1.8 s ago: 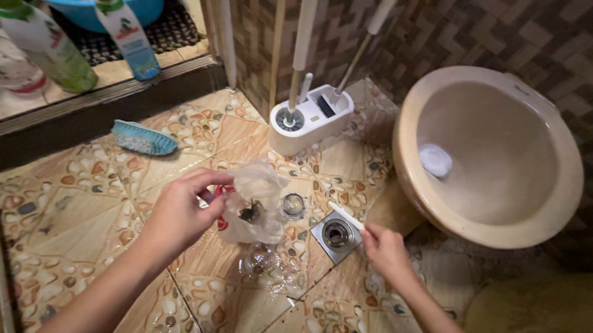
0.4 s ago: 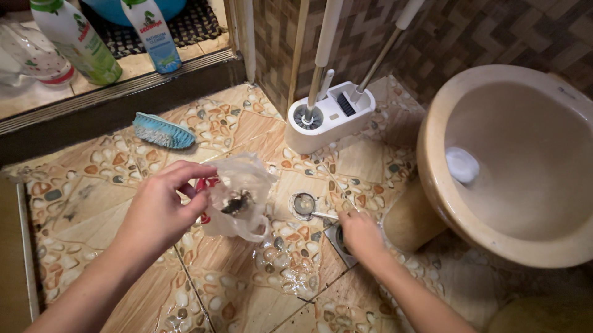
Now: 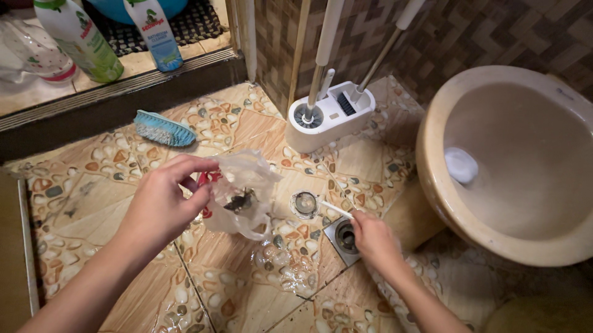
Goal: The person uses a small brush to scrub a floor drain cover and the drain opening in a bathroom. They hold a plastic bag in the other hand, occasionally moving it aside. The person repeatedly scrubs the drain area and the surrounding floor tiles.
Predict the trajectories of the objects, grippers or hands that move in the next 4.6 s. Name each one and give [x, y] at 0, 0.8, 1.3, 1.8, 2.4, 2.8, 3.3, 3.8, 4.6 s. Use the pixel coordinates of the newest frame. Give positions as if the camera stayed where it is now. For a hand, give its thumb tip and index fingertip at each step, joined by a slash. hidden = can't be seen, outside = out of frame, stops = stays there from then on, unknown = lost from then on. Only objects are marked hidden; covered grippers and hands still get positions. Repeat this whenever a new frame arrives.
translucent plastic bag with debris: [239, 196] [229, 194] [222, 193] [221, 190] [222, 189] [214, 184] [203, 178] [212, 180] [146, 152]
small white tweezer-like cleaning tool: [337, 209] [273, 167] [316, 184] [310, 195] [308, 199] [307, 198] [324, 188] [317, 140] outside
left hand: [210, 188]/[217, 166] [205, 192]/[206, 170] [191, 191]/[197, 162] [191, 191]/[197, 159] [192, 190]/[197, 158] [183, 184]/[187, 150] [173, 177]/[178, 143] [182, 173]/[185, 141] [120, 151]/[101, 104]
right hand: [354, 221]/[352, 214] [293, 182]/[290, 175] [329, 194]/[332, 182] [330, 199]/[327, 189] [327, 204]/[327, 202] [323, 204]/[323, 201] [338, 198]/[336, 194] [336, 156]/[328, 155] outside

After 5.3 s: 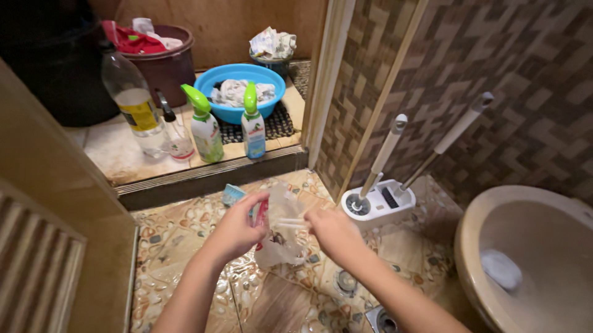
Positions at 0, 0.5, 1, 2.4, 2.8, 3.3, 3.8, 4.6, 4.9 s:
translucent plastic bag with debris: [280, 228] [295, 230] [310, 226] stops
small white tweezer-like cleaning tool: [293, 223] [368, 253] [375, 283] [370, 253] [372, 269] [366, 270] [362, 265] [371, 284] [354, 305]
round metal drain cover: [347, 281] [347, 281] [347, 281] [359, 258] [361, 259] [361, 259] [347, 254] [322, 254] [322, 254]
left hand: [265, 227]/[268, 198] [281, 222]/[289, 199] [297, 225]/[304, 198] [285, 223]/[299, 198] stops
right hand: [315, 235]/[314, 228] [375, 263]/[377, 256] [387, 292]/[387, 284] [377, 274]/[384, 268] [382, 283]/[386, 280] [380, 286]/[381, 280] [369, 281]/[365, 282] [372, 297]/[371, 305] [362, 314]/[354, 318]

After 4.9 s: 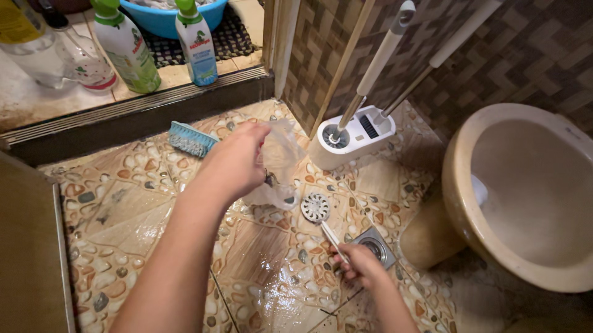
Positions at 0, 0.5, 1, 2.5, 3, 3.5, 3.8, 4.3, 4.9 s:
translucent plastic bag with debris: [280, 166] [279, 168] [278, 168] [276, 173] [281, 173] [287, 175] [282, 180] [286, 180] [287, 179]
small white tweezer-like cleaning tool: [333, 239] [325, 232] [329, 239] [337, 239] [354, 243] [353, 231] [342, 249] [341, 249] [355, 215]
round metal drain cover: [315, 207] [315, 207] [315, 207] [315, 207] [315, 207] [315, 207] [315, 207] [315, 207] [327, 219]
left hand: [252, 161]/[267, 130] [252, 162]/[268, 129] [251, 162]/[267, 129] [251, 163]/[267, 132] [254, 165]/[270, 137] [263, 169]/[278, 137] [260, 182]/[274, 140] [261, 176]/[277, 144] [264, 178]/[279, 141]
right hand: [340, 247]/[333, 250] [332, 243]/[326, 247] [342, 247]/[342, 248] [349, 250]/[349, 249] [366, 257]/[367, 253] [363, 243]/[365, 243] [349, 258]/[352, 259] [350, 258]/[349, 259] [367, 232]/[359, 229]

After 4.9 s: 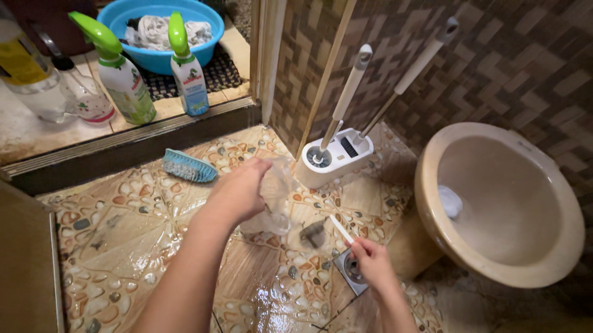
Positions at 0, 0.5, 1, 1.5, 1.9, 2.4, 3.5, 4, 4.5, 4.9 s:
translucent plastic bag with debris: [276, 198] [275, 195] [276, 198] [277, 198] [277, 198] [277, 197] [256, 187] [257, 189] [261, 188] [263, 187]
small white tweezer-like cleaning tool: [342, 230] [339, 205] [335, 250] [333, 250] [335, 242] [337, 200] [281, 193] [323, 220] [333, 217] [330, 216]
round metal drain cover: [313, 233] [318, 247] [318, 247] [318, 247] [318, 247] [312, 224] hidden [307, 207] stops
left hand: [255, 197]/[268, 164] [254, 191]/[268, 163] [253, 191]/[267, 164] [255, 191]/[270, 164] [255, 192]/[270, 163] [256, 189]/[269, 163] [236, 188]/[241, 153] [234, 184]/[245, 157] [234, 189]/[246, 156] [237, 190]/[249, 155]
right hand: [354, 246]/[347, 244] [350, 219]/[344, 218] [347, 259]/[350, 257] [346, 260]/[346, 261] [345, 253]/[343, 255] [348, 217]/[341, 216] [300, 203]/[299, 192] [334, 230]/[335, 221] [342, 228]/[346, 222] [345, 223]/[343, 219]

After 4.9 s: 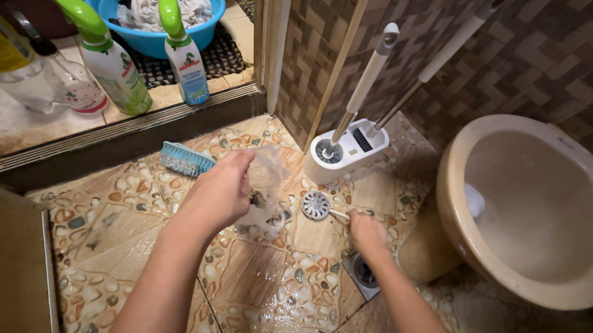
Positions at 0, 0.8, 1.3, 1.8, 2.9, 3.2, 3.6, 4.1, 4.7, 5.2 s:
small white tweezer-like cleaning tool: [340, 215] [337, 216] [338, 215] [338, 218] [349, 207] [355, 184] [342, 145] [304, 190] [347, 225] [342, 212]
left hand: [237, 195]/[250, 153] [247, 186]/[259, 155] [248, 193]/[260, 156] [247, 191]/[261, 156] [248, 192]/[262, 155] [249, 197]/[264, 157] [249, 188]/[260, 149] [243, 190]/[255, 148] [242, 186]/[255, 154] [242, 197]/[256, 152]
right hand: [356, 223]/[354, 218] [344, 223]/[348, 225] [344, 224]/[348, 224] [343, 226]/[348, 226] [357, 219]/[356, 219] [365, 200]/[361, 199] [360, 166]/[355, 161] [322, 205]/[323, 196] [359, 237]/[362, 231] [353, 222]/[355, 224]

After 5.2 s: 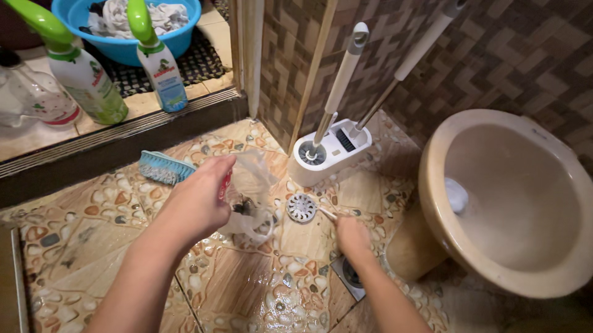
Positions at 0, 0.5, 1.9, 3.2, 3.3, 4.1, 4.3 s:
small white tweezer-like cleaning tool: [328, 214] [327, 218] [344, 215] [340, 252] [335, 256] [320, 234] [329, 268]
right hand: [339, 223]/[341, 225] [335, 227]/[338, 220] [357, 226]/[358, 226] [351, 261]/[348, 258] [347, 260]/[345, 256] [328, 241]/[328, 236] [341, 278]/[340, 268]

